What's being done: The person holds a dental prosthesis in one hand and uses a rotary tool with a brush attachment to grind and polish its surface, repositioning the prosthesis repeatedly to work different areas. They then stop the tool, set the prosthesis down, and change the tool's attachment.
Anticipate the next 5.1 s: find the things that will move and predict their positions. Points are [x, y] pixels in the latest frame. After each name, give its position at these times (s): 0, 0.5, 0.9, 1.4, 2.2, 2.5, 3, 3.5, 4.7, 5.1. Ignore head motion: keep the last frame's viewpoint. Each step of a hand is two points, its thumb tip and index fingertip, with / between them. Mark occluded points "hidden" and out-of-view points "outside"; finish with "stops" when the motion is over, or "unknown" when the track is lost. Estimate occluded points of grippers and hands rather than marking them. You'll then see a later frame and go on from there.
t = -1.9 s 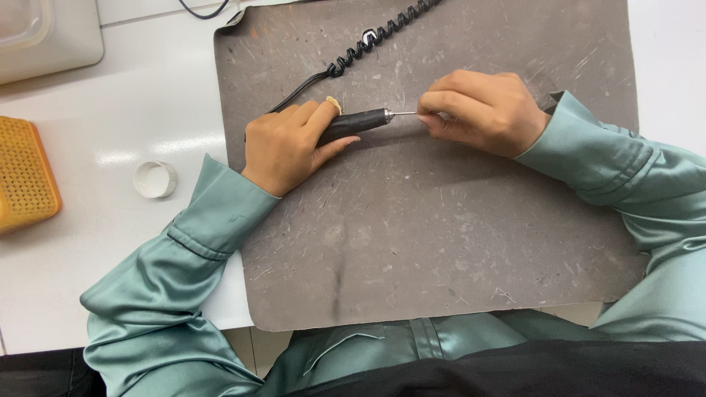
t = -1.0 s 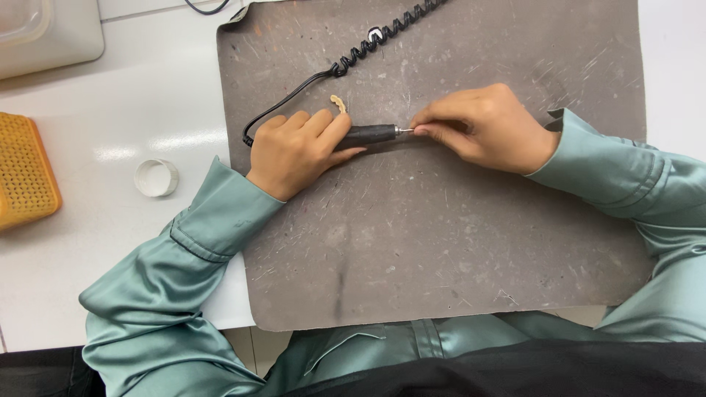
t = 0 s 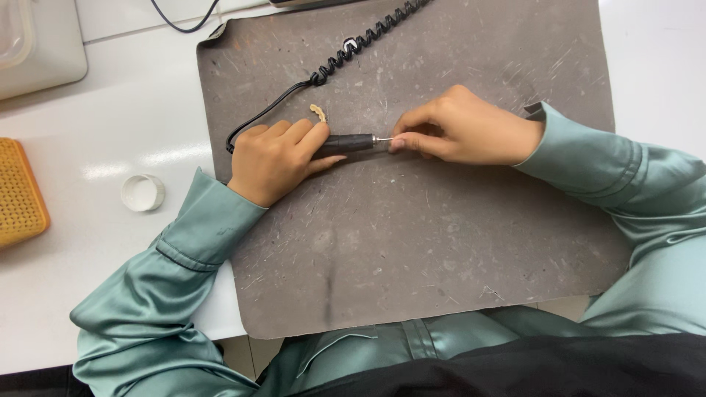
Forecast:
black rotary handpiece: [314, 147] [313, 146] [315, 151] [314, 151] [321, 147] [321, 145] [359, 117] [395, 124] [403, 143] [401, 146]
green-tipped grinding bur: [392, 139] [399, 138] [397, 137] [396, 136] [391, 129] [394, 120] [411, 13] [458, 35] [448, 60] [438, 67]
left hand: [343, 156]/[313, 137] [341, 157]/[314, 137] [342, 159]/[318, 138] [345, 159]/[316, 139] [354, 157]/[321, 141] [356, 150]/[323, 133] [346, 124]/[376, 107] [384, 133]/[385, 121] [411, 185]/[376, 159] [412, 190]/[380, 167]
right hand: [398, 147]/[395, 146] [409, 141]/[421, 154] [406, 142]/[417, 150] [407, 139]/[412, 151] [396, 133]/[405, 150] [389, 136]/[394, 137] [403, 127]/[371, 119] [411, 125]/[381, 110] [412, 162]/[384, 150] [407, 158]/[385, 152]

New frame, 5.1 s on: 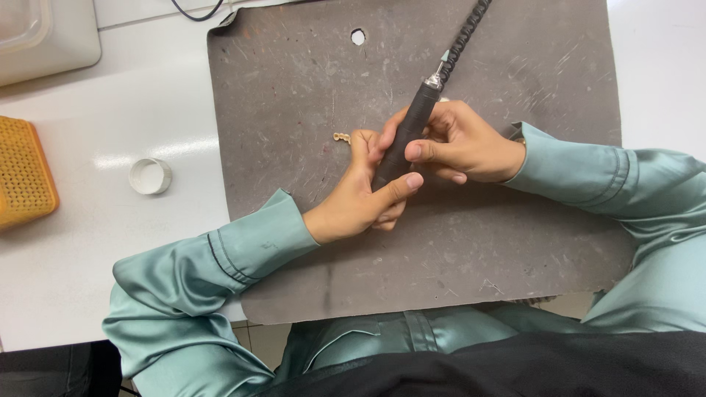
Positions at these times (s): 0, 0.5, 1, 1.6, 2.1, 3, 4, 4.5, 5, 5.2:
black rotary handpiece: [405, 140] [399, 135] [412, 156] [402, 135] [406, 143] [434, 118] [463, 162] [424, 136] [484, 104] [494, 93]
green-tipped grinding bur: [443, 61] [437, 56] [452, 83] [426, 46] [442, 57] [471, 33] [521, 96] [418, 28] [382, 71] [393, 58]
left hand: [415, 184]/[384, 161] [415, 171]/[388, 149] [418, 199]/[406, 205] [415, 180]/[396, 199] [417, 187]/[399, 203] [453, 167]/[430, 182] [469, 223]/[439, 226] [436, 185]/[448, 170] [348, 166]/[357, 139] [357, 148]/[349, 135]
right hand: [410, 151]/[389, 145] [405, 150]/[380, 132] [411, 172]/[393, 161] [407, 154]/[372, 147] [407, 168]/[388, 159] [481, 47]/[431, 80] [467, 156]/[466, 167] [410, 125]/[407, 105] [446, 116]/[422, 71] [447, 89]/[426, 59]

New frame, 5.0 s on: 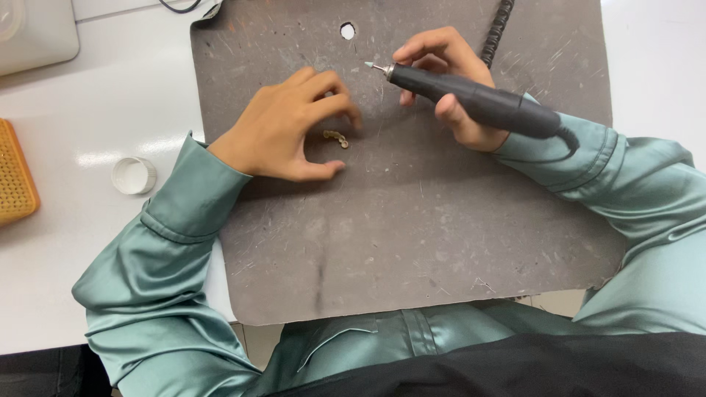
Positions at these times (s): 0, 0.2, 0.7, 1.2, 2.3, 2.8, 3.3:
black rotary handpiece: [477, 100] [487, 89] [478, 161] [482, 174] [482, 159] [482, 159] [507, 159]
green-tipped grinding bur: [373, 66] [384, 53] [388, 109] [384, 129] [382, 122] [383, 122] [425, 91]
small curved dental prosthesis: [338, 137] [341, 135] [372, 117] [373, 124] [377, 131] stops
left hand: [340, 163]/[348, 136] [349, 145]/[341, 132] [367, 124]/[373, 109] [370, 133]/[369, 118] stops
right hand: [438, 113]/[414, 66] [439, 85]/[418, 53] [410, 154]/[403, 113] [409, 156]/[413, 135] [413, 146]/[416, 125] [414, 146]/[417, 125] [451, 150]/[466, 97]

